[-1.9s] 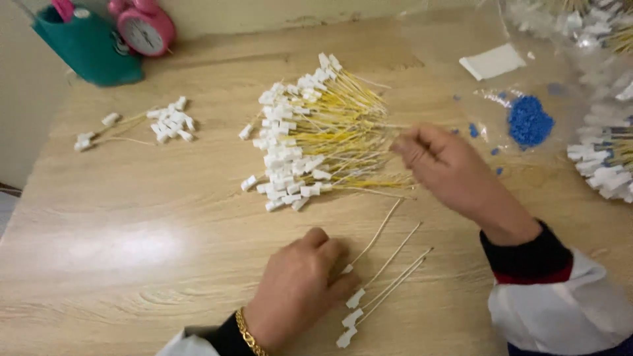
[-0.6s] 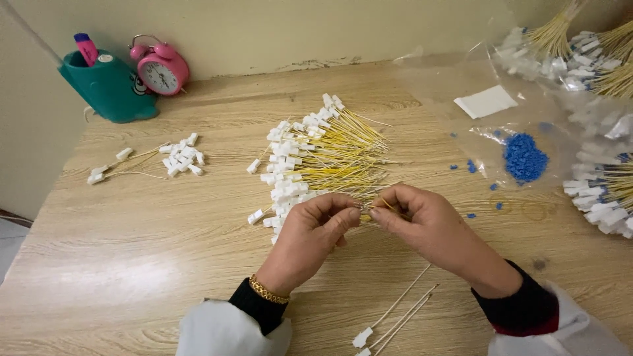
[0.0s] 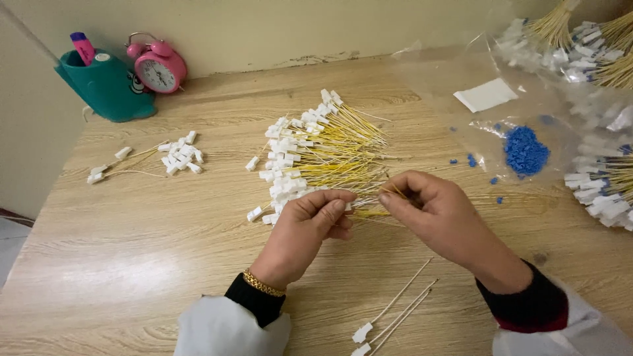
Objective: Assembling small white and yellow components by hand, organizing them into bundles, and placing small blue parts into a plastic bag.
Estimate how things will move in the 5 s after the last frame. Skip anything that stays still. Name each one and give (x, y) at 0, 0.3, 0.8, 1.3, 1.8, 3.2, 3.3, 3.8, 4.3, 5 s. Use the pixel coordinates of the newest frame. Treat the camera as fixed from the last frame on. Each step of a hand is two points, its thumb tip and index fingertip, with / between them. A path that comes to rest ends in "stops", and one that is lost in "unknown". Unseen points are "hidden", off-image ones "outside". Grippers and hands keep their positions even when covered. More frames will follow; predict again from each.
white connector with white wire: (363, 332) (363, 332) (363, 332) (363, 332) (363, 332) (368, 321) (372, 313) hidden hidden (347, 212)
yellow wire: (395, 190) (399, 202) (396, 203) (394, 204) (393, 205) hidden hidden hidden hidden hidden
yellow wire: hidden hidden hidden hidden hidden (401, 173) (396, 185) (373, 212) (368, 211) (397, 201)
left hand: (340, 204)/(353, 198) (344, 208)/(357, 198) (344, 207)/(356, 202) (349, 209)/(358, 203) (351, 210)/(360, 205) (371, 321)/(357, 316) (371, 308)/(355, 312) (359, 220)/(360, 213) (356, 216)/(358, 217) (340, 216)/(351, 203)
right hand: (386, 201)/(380, 199) (384, 204)/(381, 205) (383, 206)/(381, 207) (381, 207)/(380, 209) (383, 209)/(378, 211) (407, 177)/(406, 180) (400, 185)/(398, 189) (375, 211)/(369, 215) (373, 217)/(368, 215) (380, 212)/(379, 213)

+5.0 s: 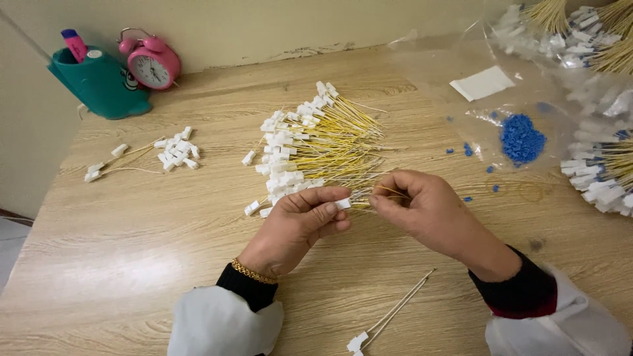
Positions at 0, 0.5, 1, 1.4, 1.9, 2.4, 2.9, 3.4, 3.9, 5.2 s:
white connector with white wire: (357, 341) (357, 341) (357, 341) (357, 341) (357, 341) (357, 341) (357, 341) (357, 341) hidden (369, 276)
yellow wire: (392, 191) (390, 194) (385, 200) (381, 200) (395, 184) (389, 193) (389, 193) (384, 199) (377, 198) hidden
left hand: (336, 207)/(346, 194) (336, 204)/(346, 196) (338, 205)/(349, 197) (341, 205)/(349, 200) (332, 200)/(341, 194) (332, 200)/(341, 192) (334, 201)/(342, 194) (338, 203)/(347, 196) (345, 207)/(350, 200) (359, 275)/(356, 271)
right hand: (375, 203)/(374, 203) (372, 203)/(373, 203) (371, 207)/(372, 204) (370, 207)/(366, 206) (384, 188)/(379, 193) (378, 193)/(374, 202) (381, 198)/(374, 201) (373, 203)/(371, 205) (366, 201)/(370, 204) (386, 189)/(379, 184)

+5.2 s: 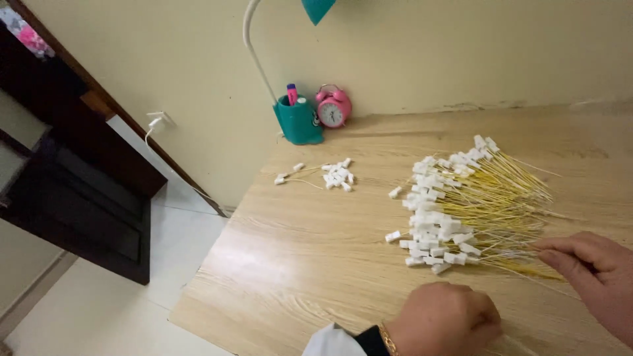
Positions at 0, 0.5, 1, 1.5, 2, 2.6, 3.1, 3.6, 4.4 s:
white connector with white wire: (506, 338) (482, 253) (490, 257) (489, 259) (491, 261) (490, 260) (490, 263) stops
left hand: (497, 330)/(491, 327) (478, 250)/(488, 242) (486, 260)/(498, 250) (482, 257)/(494, 250) (484, 259)/(497, 254) stops
right hand: (545, 254)/(536, 246) (534, 260)/(529, 262) (532, 262)/(527, 266) (534, 262)/(530, 266) (532, 264)/(531, 267) (532, 264)/(532, 265) (533, 265)/(531, 266) (532, 263)/(532, 267) (532, 266)/(534, 270)

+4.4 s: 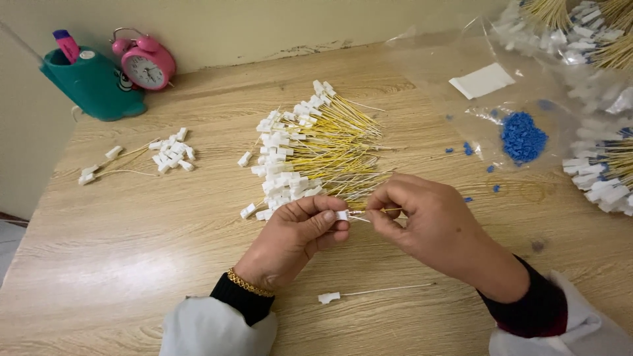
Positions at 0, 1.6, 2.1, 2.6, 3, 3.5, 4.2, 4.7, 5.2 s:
white connector with white wire: (342, 216) (308, 171) stops
white connector with white wire: (329, 297) (329, 297) (329, 297) (329, 297) (329, 297) (329, 297) (334, 289) (323, 214) (323, 217)
yellow wire: hidden hidden hidden hidden (447, 327) (431, 296) (405, 245) (376, 206) (371, 207)
right hand: (370, 211)/(372, 214) outside outside outside (483, 348)/(495, 352) (356, 355)/(344, 351) (403, 253)/(402, 253) (357, 208)/(358, 214) (353, 213)/(352, 213)

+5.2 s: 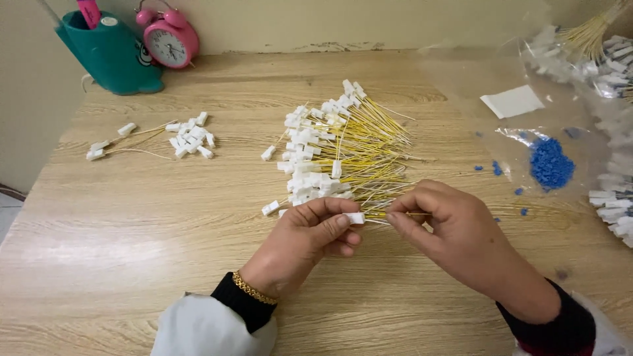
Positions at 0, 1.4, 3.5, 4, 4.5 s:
white connector with white wire: (354, 219) (358, 223) hidden hidden (365, 242)
right hand: (393, 218)/(391, 218) (391, 221)/(392, 226) outside outside outside

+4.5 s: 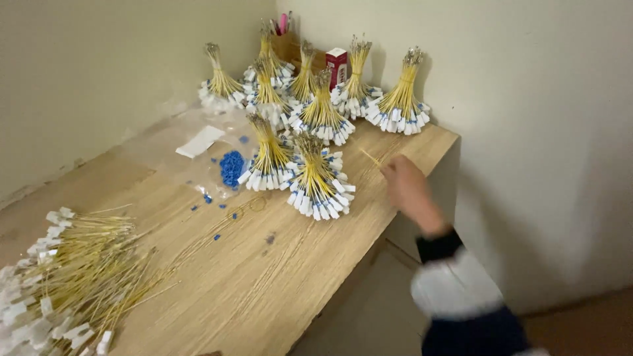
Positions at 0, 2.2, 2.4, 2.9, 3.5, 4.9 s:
few loose yellow wires: (374, 159) (382, 250) (385, 255) (396, 272) (415, 269) hidden
wooden drawer: hidden (371, 269) (395, 297) stops
right hand: (384, 174)/(385, 178) (377, 247)/(386, 258) (422, 254)/(421, 267) (402, 249)/(398, 246) (407, 255)/(406, 266) (443, 228)/(446, 220)

